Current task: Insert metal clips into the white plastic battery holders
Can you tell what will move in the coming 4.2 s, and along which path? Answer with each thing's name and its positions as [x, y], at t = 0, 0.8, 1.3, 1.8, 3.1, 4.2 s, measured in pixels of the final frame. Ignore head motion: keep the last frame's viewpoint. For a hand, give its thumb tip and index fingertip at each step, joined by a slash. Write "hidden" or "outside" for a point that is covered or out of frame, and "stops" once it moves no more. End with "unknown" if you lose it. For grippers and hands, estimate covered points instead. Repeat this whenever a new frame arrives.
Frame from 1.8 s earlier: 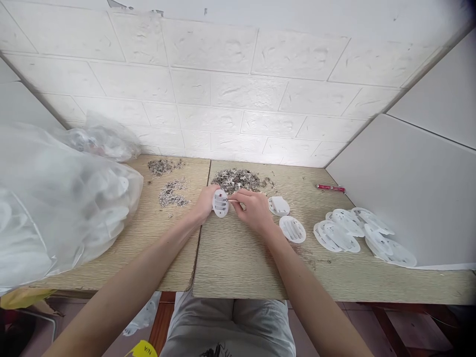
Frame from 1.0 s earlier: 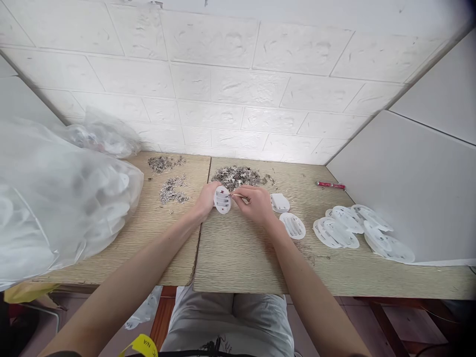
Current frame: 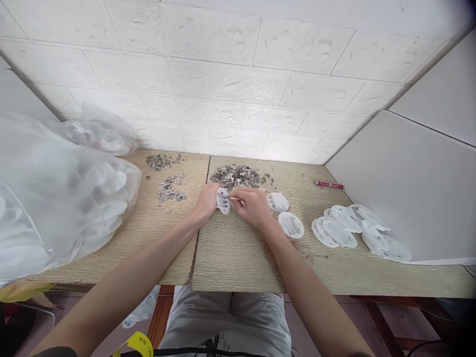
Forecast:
left hand: [219, 188]/[218, 195] [219, 184]/[218, 193] [220, 185]/[220, 195] [218, 185]/[220, 195] [218, 183]/[218, 192] [217, 175]/[219, 193]

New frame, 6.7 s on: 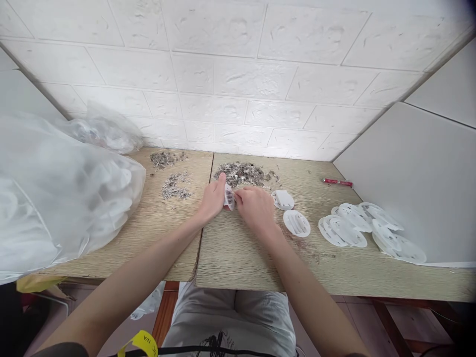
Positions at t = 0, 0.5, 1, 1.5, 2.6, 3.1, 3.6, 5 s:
round white plastic battery holder: [229, 196] [228, 198] [229, 196] [228, 197] [228, 194] [239, 189] [244, 190] [242, 202]
thin stick tool: [237, 193] [237, 195] [237, 196] [237, 194] [239, 190] [252, 180] [254, 180] [252, 184]
left hand: [226, 172]/[227, 196] [224, 174]/[225, 196] [224, 174]/[224, 194] [224, 174]/[225, 194] [223, 172]/[227, 189] [229, 172]/[236, 179] [238, 184]/[237, 180] [239, 189]/[231, 198]
right hand: [238, 194]/[237, 204] [237, 197]/[237, 206] [238, 196]/[235, 204] [236, 194]/[234, 201] [238, 191]/[232, 193] [244, 183]/[243, 183] [246, 183]/[243, 182] [240, 188]/[238, 189]

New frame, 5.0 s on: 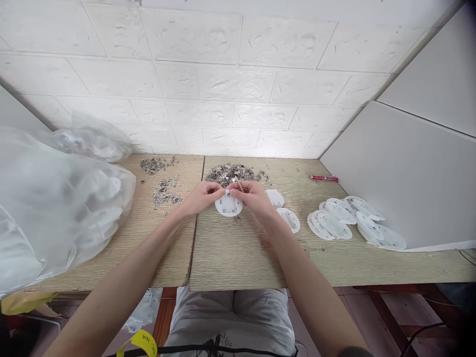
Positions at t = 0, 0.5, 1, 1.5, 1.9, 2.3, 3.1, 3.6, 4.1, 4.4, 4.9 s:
round white plastic battery holder: [228, 203] [227, 201] [227, 198] [226, 192] [334, 178] [347, 189] [372, 211] stops
round white plastic battery holder: [274, 198] [274, 198] [274, 198] [274, 198] [274, 198] [274, 198] [272, 198] [241, 182] [226, 186] [222, 187] [220, 190]
thin stick tool: [240, 185] [239, 183] [240, 182] [239, 180] [355, 170] [320, 176] [268, 186] [250, 175] hidden hidden hidden
left hand: [228, 191]/[222, 200] [227, 187]/[223, 197] [229, 184]/[226, 191] [226, 180]/[226, 189] [228, 184]/[230, 188] [227, 189]/[229, 192] [226, 191]/[229, 192] [226, 182]/[227, 173] [227, 185]/[222, 184] stops
right hand: [229, 190]/[228, 191] [230, 187]/[227, 190] [230, 184]/[227, 186] [225, 187]/[227, 174] [332, 177]/[340, 171] unknown

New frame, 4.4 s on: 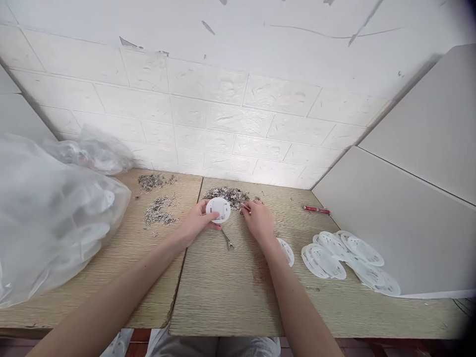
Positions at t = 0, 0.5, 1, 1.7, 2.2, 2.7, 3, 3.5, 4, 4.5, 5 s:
round white plastic battery holder: [218, 210] [215, 213] [218, 215] [217, 221] [219, 224] [218, 223] [218, 223] [218, 224] [223, 225] [217, 229] [217, 229]
thin stick tool: hidden hidden [245, 206] [225, 214] [230, 210] [231, 208] [230, 212] [228, 216] stops
left hand: [222, 213]/[219, 205] [222, 213]/[221, 207] [224, 215]/[223, 208] [227, 216]/[226, 211] [232, 215]/[229, 216] [229, 212]/[227, 214] [230, 212]/[227, 216] [230, 214]/[228, 216] [227, 212]/[232, 216] [219, 204]/[220, 215] [216, 199]/[220, 217]
right hand: [245, 207]/[245, 214] [246, 204]/[245, 209] [237, 206]/[236, 209] [225, 215]/[219, 214] [228, 211]/[221, 217] [225, 213]/[220, 212] [223, 218]/[220, 217] [226, 217]/[221, 218] [227, 217]/[225, 218] [224, 217]/[221, 219] [221, 215]/[219, 220]

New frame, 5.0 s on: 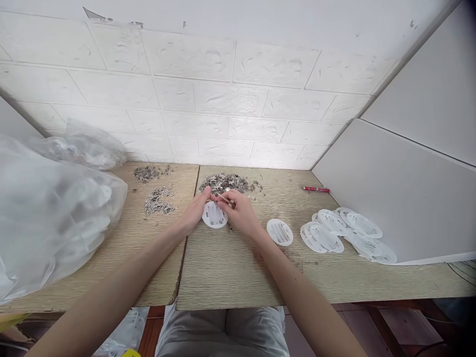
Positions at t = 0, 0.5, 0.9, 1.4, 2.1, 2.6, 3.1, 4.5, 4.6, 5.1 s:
round white plastic battery holder: [215, 214] [215, 216] [221, 210] [222, 212] [219, 214] [219, 212] [218, 213] [214, 195] stops
thin stick tool: [224, 199] [224, 198] [236, 196] [235, 198] [234, 197] [233, 197] [231, 195] [229, 199] stops
left hand: [212, 185]/[218, 203] [214, 187]/[221, 203] [225, 199]/[225, 201] [223, 200]/[225, 201] [225, 202]/[223, 203] [226, 202]/[222, 201] [226, 202]/[221, 201] [211, 184]/[217, 190] [212, 185]/[217, 190] [216, 189]/[217, 192]
right hand: [218, 201]/[217, 205] [218, 204]/[218, 209] [225, 202]/[224, 203] [227, 203]/[223, 204] [224, 204]/[224, 207] [222, 202]/[227, 202] [220, 202]/[225, 199] [226, 199]/[221, 200] [226, 200]/[221, 200] [226, 202]/[221, 204]

